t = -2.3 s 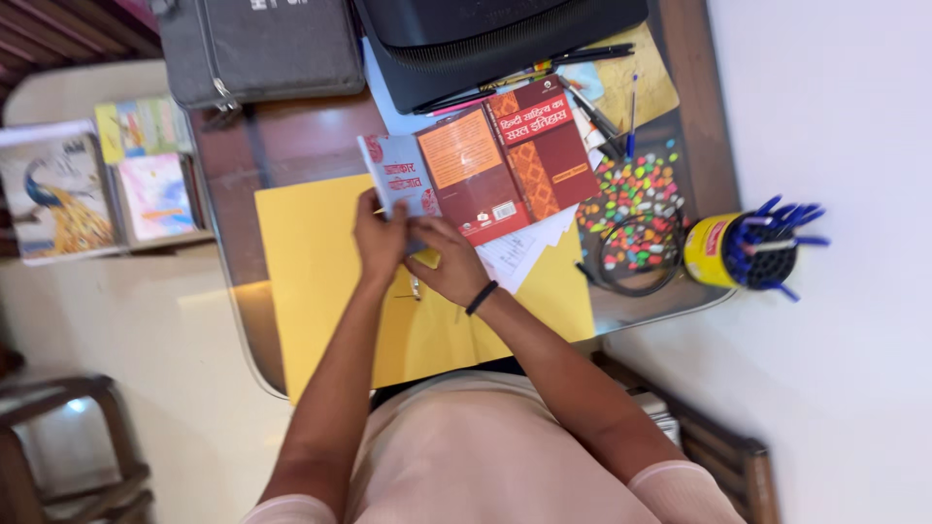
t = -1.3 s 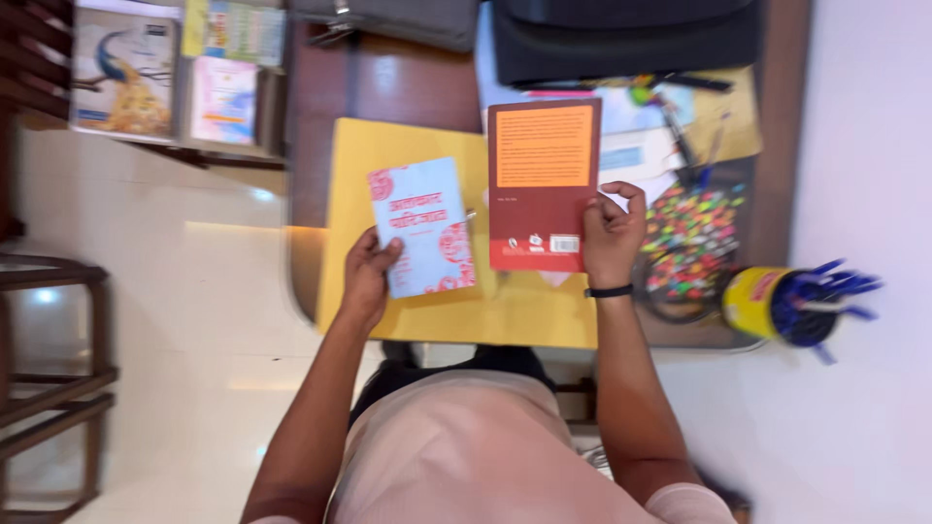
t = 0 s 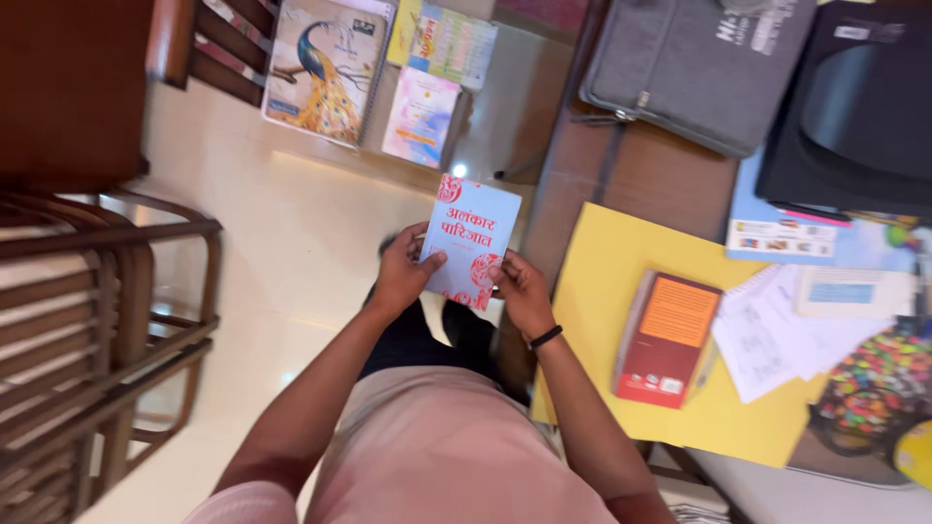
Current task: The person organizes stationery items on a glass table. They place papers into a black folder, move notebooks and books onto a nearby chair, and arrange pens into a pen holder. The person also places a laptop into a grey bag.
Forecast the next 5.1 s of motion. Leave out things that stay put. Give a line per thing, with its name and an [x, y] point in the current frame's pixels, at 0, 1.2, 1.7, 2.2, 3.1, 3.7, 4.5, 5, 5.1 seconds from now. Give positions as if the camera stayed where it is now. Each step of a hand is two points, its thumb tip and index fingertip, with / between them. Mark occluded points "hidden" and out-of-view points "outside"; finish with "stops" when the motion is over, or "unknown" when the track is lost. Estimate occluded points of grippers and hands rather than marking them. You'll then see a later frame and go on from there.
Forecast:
light blue book with red patterns: [470, 242] [442, 103] [389, 69] stops
red and orange book: [668, 339] [668, 339] [668, 339] [651, 263] [461, 98] [432, 44] outside stops
left hand: [441, 255]/[429, 224] [414, 121]/[411, 99] [526, 153]/[531, 143] [639, 226]/[654, 195] [402, 99]/[396, 75] [390, 41]/[381, 16] [407, 77]/[413, 71] [543, 276]/[547, 270] [556, 287]/[559, 282]
right hand: [489, 267]/[486, 252] [458, 133]/[469, 121] [573, 207]/[578, 199] [643, 309]/[668, 323] [507, 113]/[517, 108] [472, 80]/[479, 63] [442, 81]/[439, 74] [590, 326]/[587, 317] [603, 341]/[599, 331]

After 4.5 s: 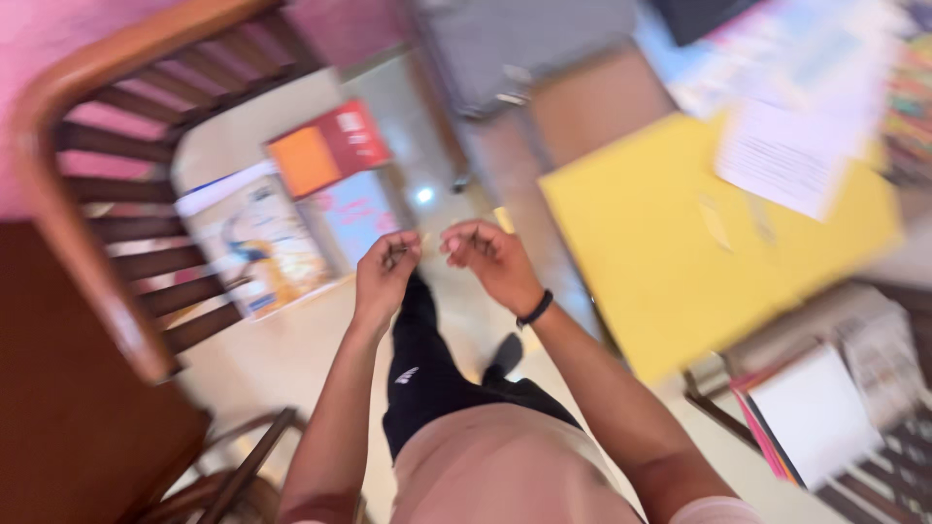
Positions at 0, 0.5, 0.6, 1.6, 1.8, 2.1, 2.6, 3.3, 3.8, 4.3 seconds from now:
gold and black paintbrush: hidden hidden hidden [845, 6] [856, 9] [842, 21] [838, 92] [795, 138] outside outside
left hand: [416, 252]/[415, 241] [676, 336]/[672, 324] [695, 338]/[691, 326] [828, 146]/[823, 128] [822, 73]/[828, 37] [822, 49]/[827, 13] [819, 97]/[813, 91] [778, 135]/[772, 129] [902, 143]/[891, 135] outside
right hand: [460, 248]/[452, 242] [757, 349]/[744, 341] [780, 353]/[766, 344] outside outside outside outside outside outside outside

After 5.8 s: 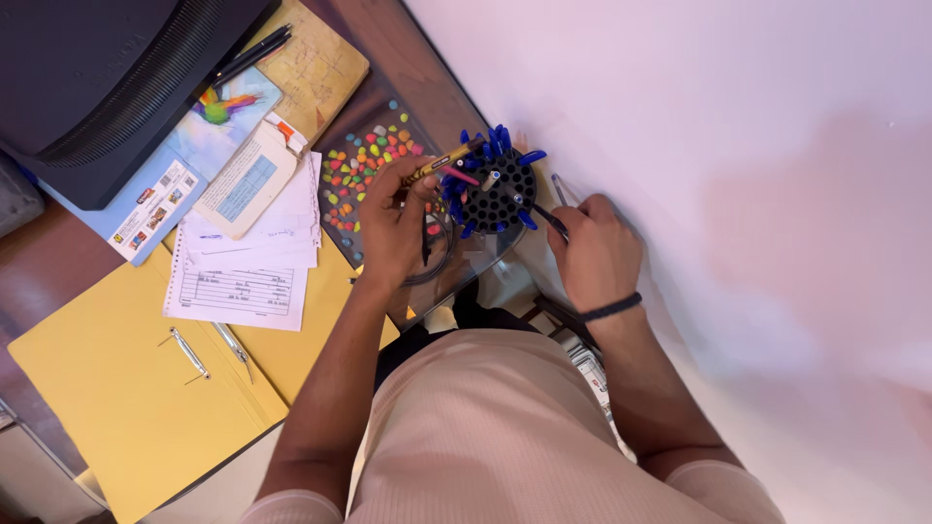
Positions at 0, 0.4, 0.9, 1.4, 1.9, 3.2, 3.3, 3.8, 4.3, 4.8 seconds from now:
bunch of blue and black pens: [553, 215] [535, 199] [569, 211] [557, 210] [550, 186] [516, 217] [528, 213] [535, 212] [513, 196] hidden
gold and black paintbrush: [434, 166] [437, 155] [455, 145] [476, 158] [466, 160] [449, 157] [441, 173] [442, 195] [460, 184] hidden
left hand: [433, 179]/[433, 166] [433, 173]/[427, 156] [439, 163]/[437, 141] [456, 172]/[462, 150] [442, 179]/[440, 155] [443, 182]/[438, 159] [438, 194]/[429, 168] [456, 205]/[452, 190] [466, 196]/[464, 182] [418, 178]/[410, 165]
right hand: [550, 226]/[555, 217] [532, 214]/[543, 197] [559, 206]/[559, 192] [547, 208]/[556, 197] [539, 182]/[547, 177] [509, 237]/[514, 216] [528, 232]/[534, 211] [529, 219]/[532, 189] [517, 204]/[514, 180] [518, 206]/[535, 179]

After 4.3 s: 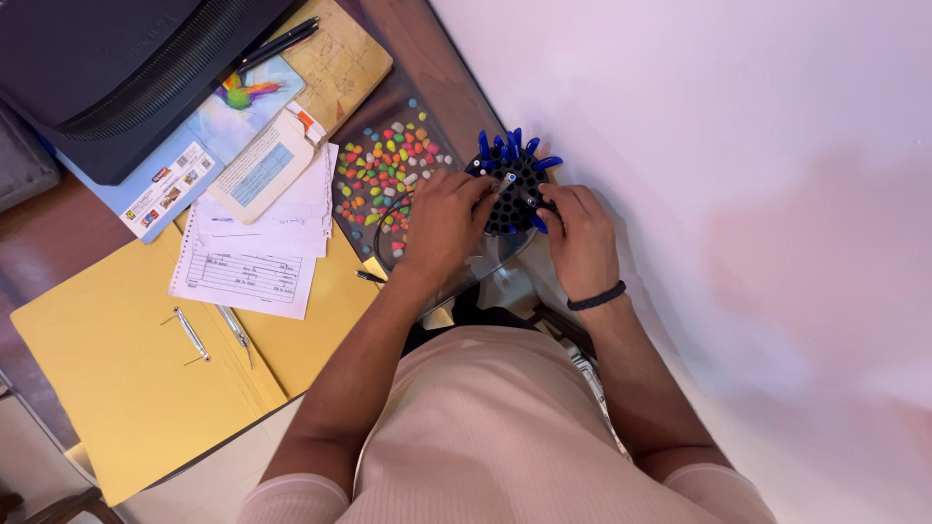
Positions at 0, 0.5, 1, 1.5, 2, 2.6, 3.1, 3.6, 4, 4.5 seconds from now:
pair of black pens: [280, 45] [280, 45] [280, 45] [280, 45] [281, 32] [268, 56] [287, 73] [298, 118] [341, 213] [554, 267]
blue-capped ballpoint pen: hidden hidden hidden hidden hidden hidden hidden hidden [248, 210] [479, 208]
left hand: [493, 198]/[492, 184] [446, 177]/[438, 164] [404, 185]/[413, 185] [226, 233]/[230, 228] [142, 221]/[148, 218] [52, 114]/[39, 99] [52, 117]/[48, 115] [149, 221]/[153, 215] [250, 223]/[234, 206] [486, 220]/[479, 201]
right hand: [543, 211]/[543, 187] [545, 213]/[565, 187] [452, 235]/[452, 216] [293, 159]/[290, 138] [289, 49]/[283, 35] [289, 69]/[277, 45] [306, 84]/[297, 64] [307, 144]/[310, 129] [344, 228]/[341, 216] [547, 283]/[547, 267]

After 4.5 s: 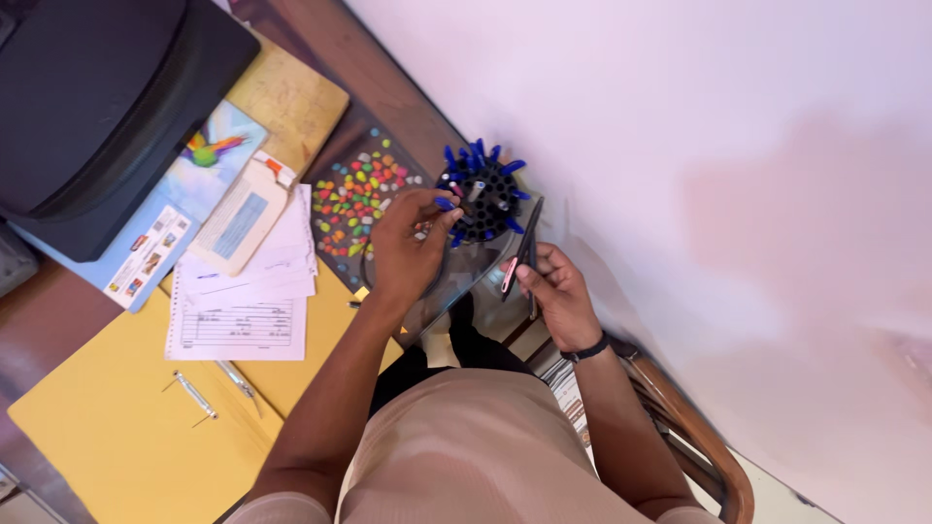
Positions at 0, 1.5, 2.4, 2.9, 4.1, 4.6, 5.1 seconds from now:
pair of black pens: [524, 252] [536, 240] [522, 241] [573, 195] [549, 176] [545, 173] [553, 168]
blue-capped ballpoint pen: [447, 204] [491, 247] hidden hidden hidden hidden hidden
left hand: [455, 215]/[446, 198] [485, 266]/[480, 245] [513, 256]/[516, 227] [507, 212]/[510, 199] [510, 205]/[523, 189] [485, 211]/[483, 196] [449, 234]/[445, 222]
right hand: [520, 267]/[517, 253] [534, 254]/[531, 242] [525, 241]/[517, 227] [566, 199]/[577, 184] [545, 179]/[549, 165] [542, 178]/[549, 160] [553, 174]/[564, 150]

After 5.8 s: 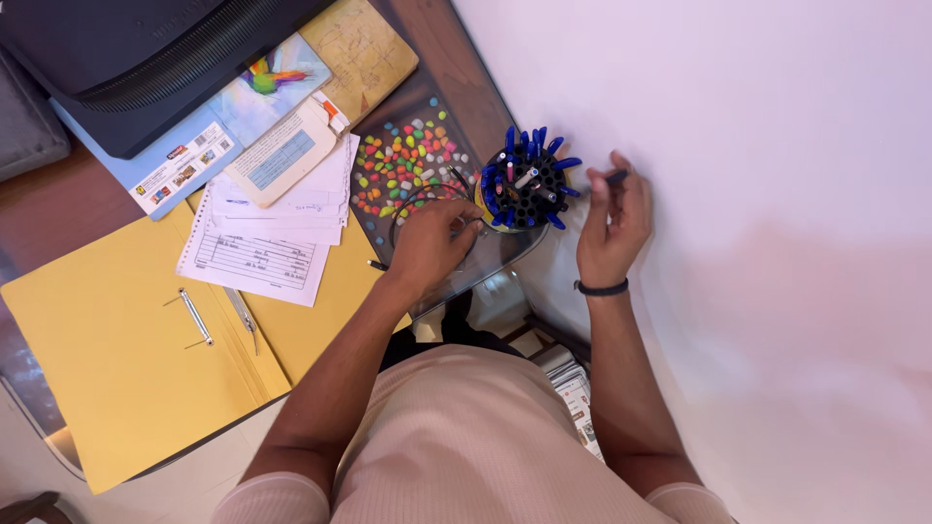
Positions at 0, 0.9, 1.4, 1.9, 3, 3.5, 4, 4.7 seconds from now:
pair of black pens: [612, 179] [571, 174] hidden hidden hidden hidden hidden hidden
left hand: [477, 227]/[478, 214] [468, 227]/[469, 213] [422, 238]/[420, 225] [275, 284]/[273, 273] [121, 354]/[114, 325] [3, 372]/[10, 351] outside [11, 151]/[25, 138]
right hand: [599, 180]/[613, 156] [573, 170]/[571, 159] [554, 170]/[563, 157] [324, 260]/[327, 249] [197, 337]/[200, 301] [68, 345]/[76, 324] outside [69, 178]/[77, 165]

